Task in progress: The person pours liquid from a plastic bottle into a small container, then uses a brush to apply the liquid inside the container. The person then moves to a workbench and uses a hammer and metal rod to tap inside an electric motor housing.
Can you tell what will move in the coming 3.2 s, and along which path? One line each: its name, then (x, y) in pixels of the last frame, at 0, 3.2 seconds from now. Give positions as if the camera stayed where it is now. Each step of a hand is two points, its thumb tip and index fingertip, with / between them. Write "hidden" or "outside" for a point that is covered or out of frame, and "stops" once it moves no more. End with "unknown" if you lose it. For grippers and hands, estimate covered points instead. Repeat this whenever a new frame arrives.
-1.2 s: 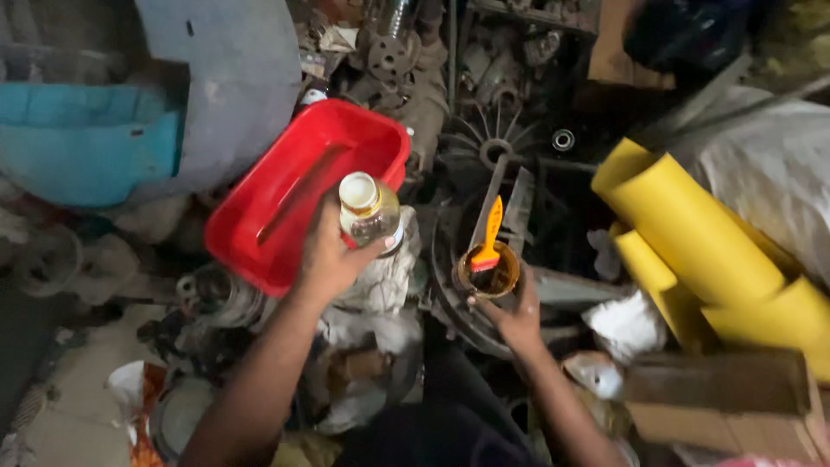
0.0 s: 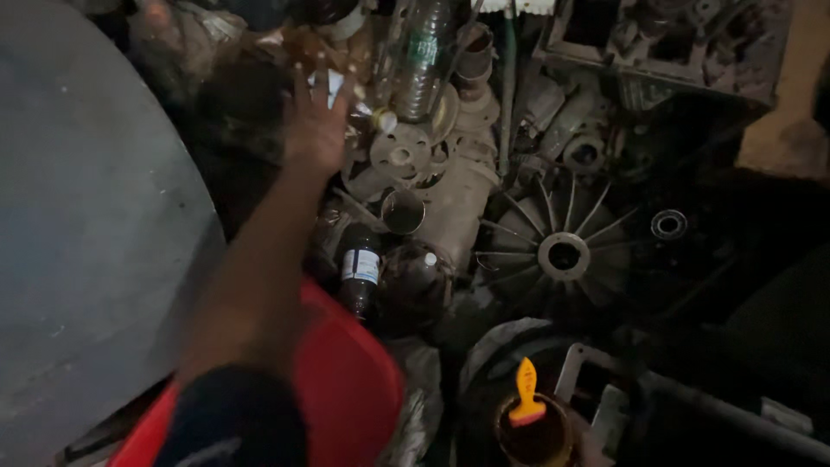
small bottle of yellow liquid: (345, 99) (353, 74)
small yellow-stained cup: (537, 433) (502, 12)
small orange-handled brush: (527, 400) (519, 3)
left hand: (334, 136)/(350, 66) (164, 306)/(96, 256)
right hand: (526, 438)/(546, 385) outside

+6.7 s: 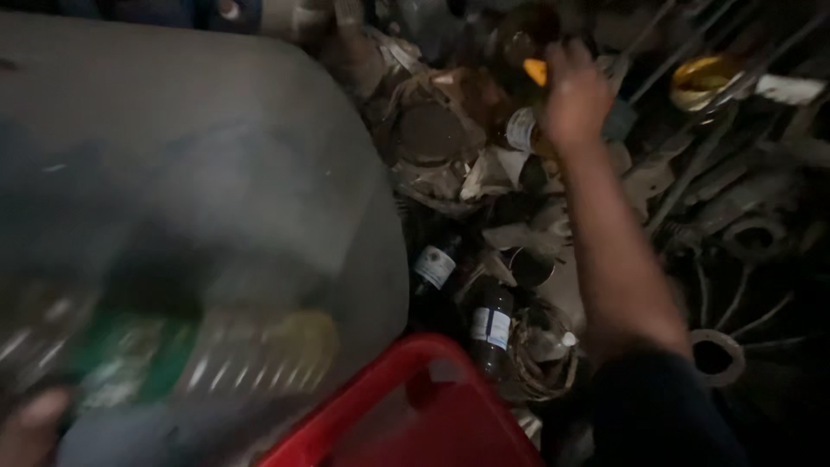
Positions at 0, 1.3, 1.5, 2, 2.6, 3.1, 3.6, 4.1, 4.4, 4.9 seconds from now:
clear plastic bottle with green label: (136, 357) outside outside outside outside outside outside outside outside outside
dark round container: (525, 39) outside outside outside outside outside outside outside outside outside
large orange-handled brush with red band: (537, 71) outside outside outside hidden hidden hidden outside outside outside
left hand: (120, 375)/(79, 328) outside outside outside outside outside outside outside outside outside
right hand: (553, 69)/(551, 30) outside outside outside unknown

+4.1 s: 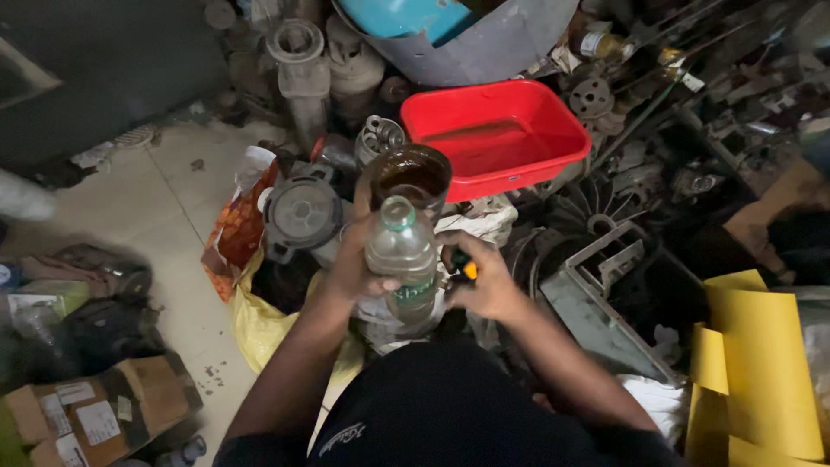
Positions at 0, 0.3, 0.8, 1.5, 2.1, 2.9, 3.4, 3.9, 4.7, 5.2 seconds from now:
clear plastic bottle with green label: (407, 270) (414, 267) (508, 243) (595, 188) (574, 178) (543, 171) (531, 156) (494, 153) (491, 165) (490, 175)
dark round container: (410, 182) (419, 181) (440, 185) (437, 233) (439, 247) (420, 254) (416, 252) stops
large orange-handled brush with red band: (467, 270) (458, 274) (550, 249) (635, 197) (708, 124) (692, 114) (699, 100) (665, 85) (631, 113) (611, 127)
left hand: (398, 278)/(422, 218) (400, 288)/(423, 210) (447, 279)/(443, 222) (454, 279)/(396, 200) (444, 292)/(412, 212) (426, 298)/(392, 219) (424, 299)/(385, 218) (427, 289)/(387, 206) (434, 287)/(396, 205) (436, 289)/(396, 208)
right hand: (448, 286)/(437, 242) (424, 305)/(437, 248) (510, 280)/(507, 211) (598, 221)/(626, 149) (604, 209)/(594, 145) (593, 155)/(570, 145) (577, 128)/(556, 121) (540, 108)/(511, 104) (522, 157)/(494, 140) (507, 181)/(482, 155)

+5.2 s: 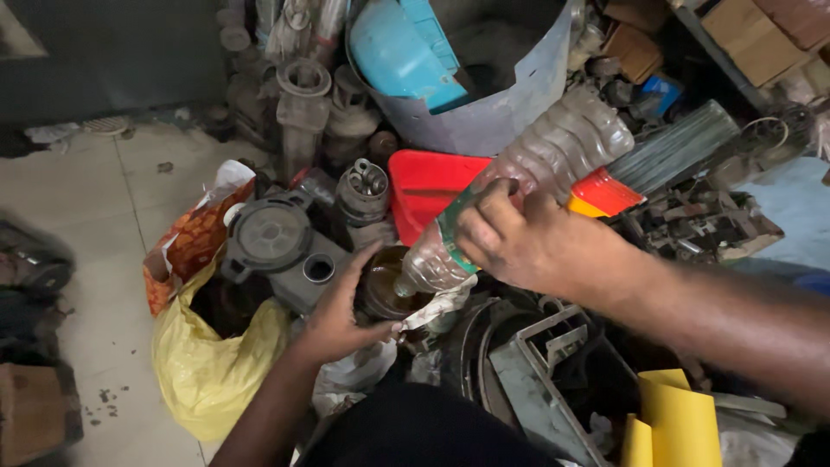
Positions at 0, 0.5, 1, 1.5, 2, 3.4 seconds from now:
clear plastic bottle with green label: (477, 223) (490, 214) (526, 229) (431, 272) (398, 273) (414, 290)
dark round container: (393, 283) (396, 283) (391, 283) (416, 310) (416, 316) (407, 338)
large orange-handled brush with red band: (586, 202) (612, 195) (650, 217) (483, 277) (458, 284) (501, 246)
left hand: (400, 328)/(378, 241) (401, 328)/(381, 242) (394, 328)/(376, 248) (409, 358)/(409, 246) (397, 361)/(425, 282) (380, 383)/(420, 301)
right hand: (491, 232)/(473, 204) (538, 207)/(491, 201) (565, 246)/(545, 211) (457, 295)/(472, 253) (428, 305)/(437, 258) (475, 274)/(454, 248)

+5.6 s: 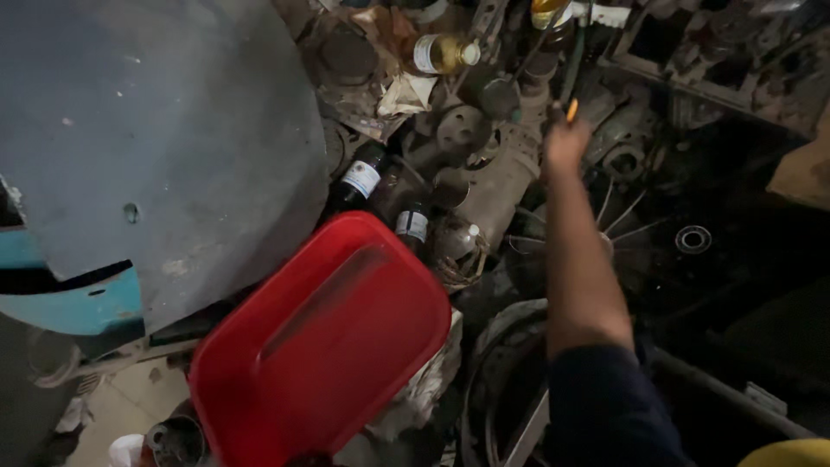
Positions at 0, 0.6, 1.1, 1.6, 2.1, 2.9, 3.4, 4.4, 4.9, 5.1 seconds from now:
large orange-handled brush with red band: (572, 110) (562, 325) outside outside outside outside outside outside outside outside
left hand: outside/(328, 418) outside outside outside outside outside outside outside outside outside
right hand: (556, 92)/(558, 105) (565, 331)/(578, 333) outside outside outside outside outside outside outside outside

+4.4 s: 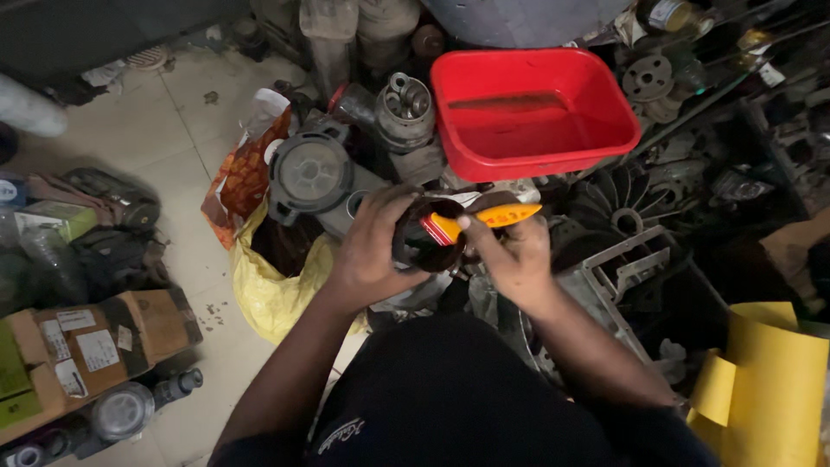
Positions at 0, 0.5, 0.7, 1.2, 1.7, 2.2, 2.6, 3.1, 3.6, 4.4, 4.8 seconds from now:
dark round container: (431, 235) (433, 241) (436, 244) (441, 240) (444, 238) (445, 238) (448, 242) (450, 241) (453, 241) (446, 239) (447, 239)
large orange-handled brush with red band: (464, 223) (456, 230) (461, 230) (483, 217) (456, 239) (488, 217) (478, 218) (469, 228) (496, 221) (465, 231) (487, 219)
left hand: (436, 266)/(416, 193) (439, 267)/(425, 198) (444, 270)/(431, 203) (447, 275)/(431, 199) (454, 268)/(438, 198) (448, 275)/(436, 198) (452, 276)/(441, 199) stops
right hand: (469, 215)/(469, 215) (447, 233)/(456, 222) (443, 232)/(459, 216) (472, 219)/(476, 217) (451, 253)/(456, 240) (475, 226)/(475, 220) (474, 221)/(479, 217) (462, 232)/(473, 219) (501, 211)/(502, 201) (460, 238)/(470, 222) (484, 215)/(485, 209)

